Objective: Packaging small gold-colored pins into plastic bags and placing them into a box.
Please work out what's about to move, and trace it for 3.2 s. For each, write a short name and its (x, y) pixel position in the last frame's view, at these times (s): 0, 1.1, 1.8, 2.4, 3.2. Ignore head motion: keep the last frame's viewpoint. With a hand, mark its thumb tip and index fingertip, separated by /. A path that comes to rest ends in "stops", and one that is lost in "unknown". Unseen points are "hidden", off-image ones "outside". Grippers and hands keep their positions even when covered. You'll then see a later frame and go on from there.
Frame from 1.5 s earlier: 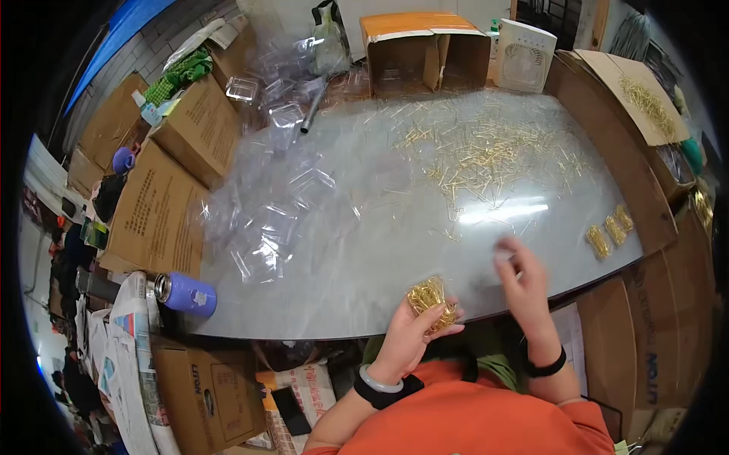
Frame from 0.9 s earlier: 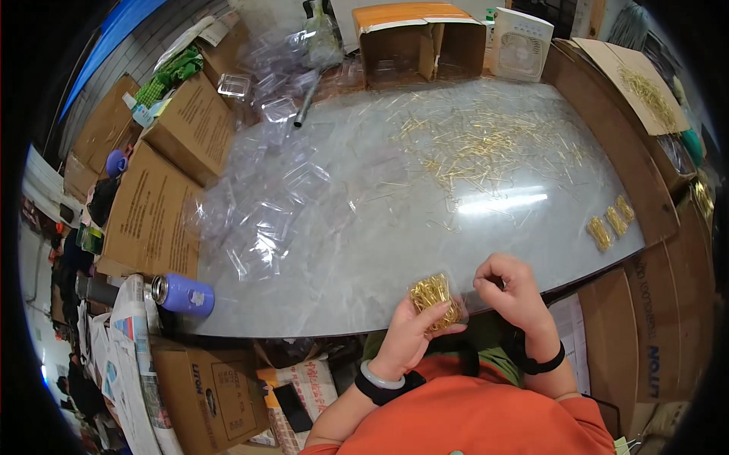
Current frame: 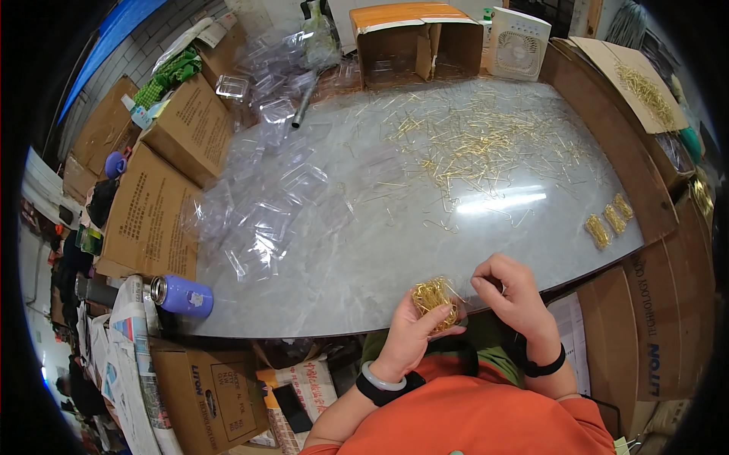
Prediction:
clear plastic pack of gold pins: (436, 301) (443, 307) (417, 297) (430, 304) (437, 310)
left hand: (445, 305)/(442, 284) (450, 312)/(447, 290) (425, 298)/(427, 281) (439, 306)/(438, 284) (445, 314)/(445, 295)
right hand: (477, 281)/(479, 280) (481, 288)/(481, 296) (506, 299)/(519, 290) (496, 295)/(497, 289) (518, 279)/(528, 274)

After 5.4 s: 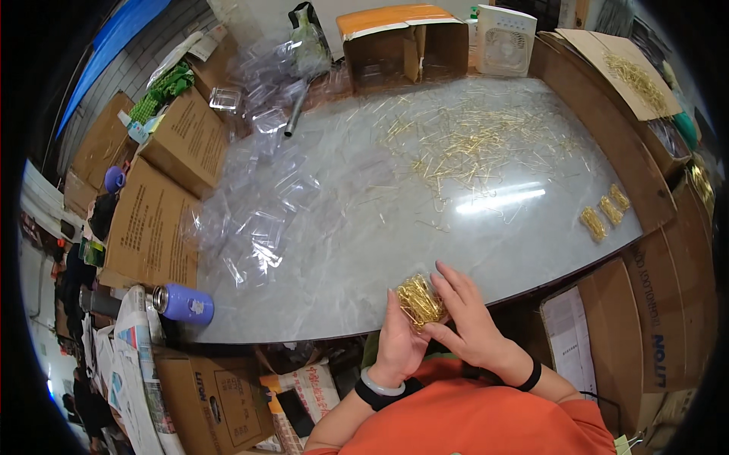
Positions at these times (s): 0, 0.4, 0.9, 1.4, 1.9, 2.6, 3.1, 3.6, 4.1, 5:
clear plastic pack of gold pins: (420, 301) (414, 302) (432, 285) (437, 285) (436, 280) (470, 268) (554, 246) stops
left hand: (387, 290)/(430, 278) (376, 295)/(421, 277) (413, 295)/(386, 258) (438, 304)/(417, 264) (426, 303)/(420, 272) (430, 309)/(409, 266) (438, 312)/(432, 268) (571, 231)/(578, 205) (568, 228)/(576, 212) (558, 227)/(570, 198)
right hand: (423, 329)/(435, 277) (413, 334)/(423, 281) (444, 311)/(428, 261) (448, 301)/(449, 265) (437, 296)/(438, 263) (491, 253)/(496, 234) (577, 245)/(583, 238) (595, 253)/(602, 240) (586, 248)/(594, 231) (575, 240)/(595, 225)

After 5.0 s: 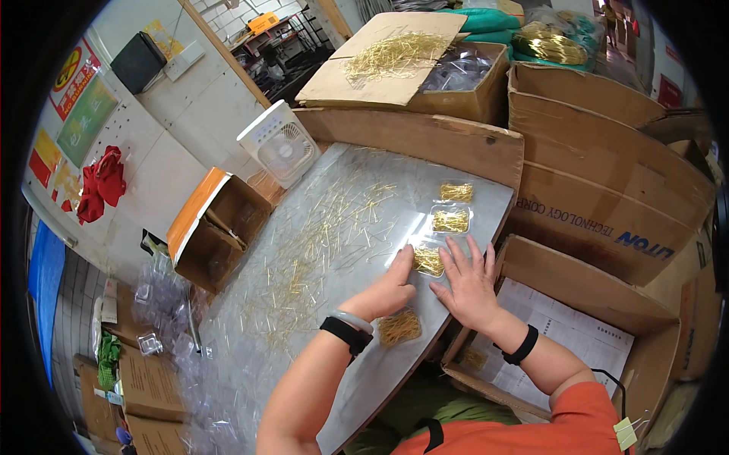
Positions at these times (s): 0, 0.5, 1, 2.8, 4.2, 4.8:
clear plastic pack of gold pins: (400, 329) (400, 329) (400, 329) (520, 331) (485, 336) (485, 336)
clear plastic pack of gold pins: (428, 262) (430, 259) (406, 274) (531, 298) (495, 314) (495, 314)
clear plastic pack of gold pins: (450, 221) (450, 221) (450, 221) (450, 221) (450, 221) (506, 254)
left hand: (409, 289)/(408, 246) (387, 298)/(387, 257) (360, 417)/(349, 379) (323, 441)/(310, 426) (326, 438)/(317, 427) (328, 436)/(319, 426)
right hand: (434, 283)/(444, 251) (454, 259)/(458, 237) (426, 263)/(424, 244) (540, 315)/(541, 320) (484, 222)/(483, 230) (532, 251)/(530, 258)

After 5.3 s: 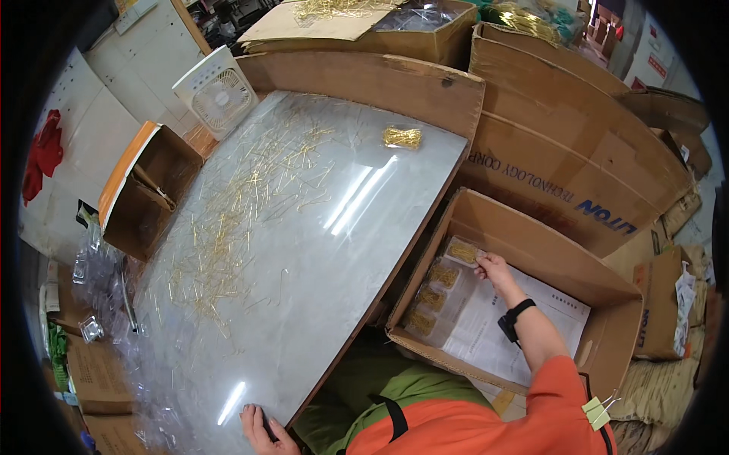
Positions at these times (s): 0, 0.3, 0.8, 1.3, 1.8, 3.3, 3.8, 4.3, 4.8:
small bunch of loose gold pins: hidden hidden hidden hidden hidden (224, 363) (230, 354) (226, 363) (245, 363)
right hand: (477, 257)/(474, 260) (468, 256)/(466, 258) (471, 258)/(470, 258) (441, 307)/(438, 284) (440, 305)/(439, 281) (264, 371)/(236, 350) (185, 340)/(166, 319) (230, 372)/(236, 354) (284, 380)/(266, 377)

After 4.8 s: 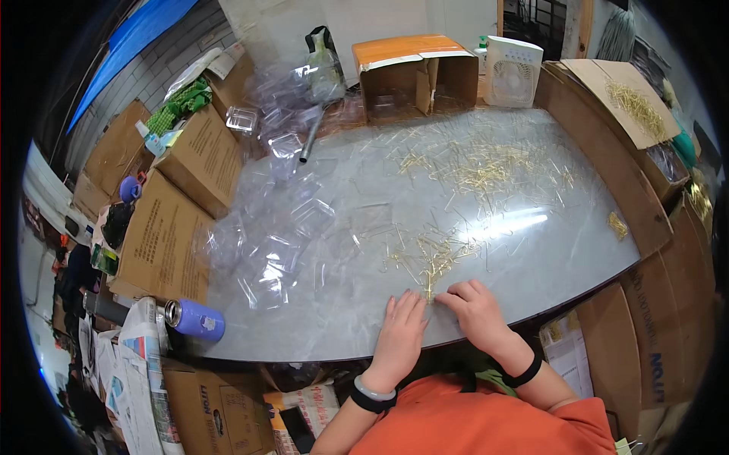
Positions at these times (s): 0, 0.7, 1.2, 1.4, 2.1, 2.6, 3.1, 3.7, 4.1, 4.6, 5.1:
small bunch of loose gold pins: (431, 271) (424, 301) (416, 295) (411, 301) (422, 311) (445, 312) (433, 316) (436, 312) (437, 312) (439, 307) (437, 314)
left hand: (425, 324)/(420, 298) (418, 329)/(386, 283) (421, 327)/(396, 283) (400, 339)/(382, 289) (435, 332)/(411, 282) (432, 327)/(439, 302) (431, 329)/(427, 294) (435, 329)/(429, 299) stops
right hand: (453, 308)/(442, 295) (458, 320)/(460, 295) (434, 319)/(445, 290) (418, 335)/(429, 295) (449, 320)/(447, 308) (453, 291)/(462, 274) (453, 315)/(446, 296) (455, 325)/(443, 293) (442, 322)/(441, 299) (456, 321)/(452, 304) (455, 319)/(444, 297)

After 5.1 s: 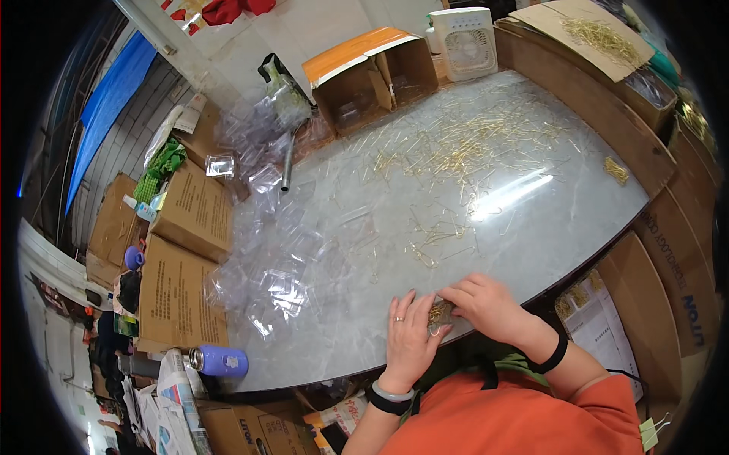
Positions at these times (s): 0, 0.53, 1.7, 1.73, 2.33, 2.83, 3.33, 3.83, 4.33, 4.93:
small bunch of loose gold pins: (439, 312) (445, 312) (441, 315) (440, 315) (423, 320) (411, 317) (418, 317) (420, 320) (420, 325) (424, 317)
left hand: (447, 326)/(431, 295) (448, 326)/(434, 304) (447, 328)/(433, 302) (446, 328)/(432, 302) (429, 344)/(398, 296) (425, 338)/(403, 303) (424, 328)/(409, 305) (421, 334)/(411, 309) (409, 334)/(394, 314) (412, 335)/(394, 301)
right hand: (459, 313)/(442, 294) (470, 330)/(473, 291) (461, 309)/(455, 290) (456, 311)/(449, 290) (441, 344)/(430, 286) (430, 338)/(414, 307) (437, 328)/(422, 304) (435, 330)/(420, 305) (438, 331)/(422, 313) (434, 332)/(421, 296)

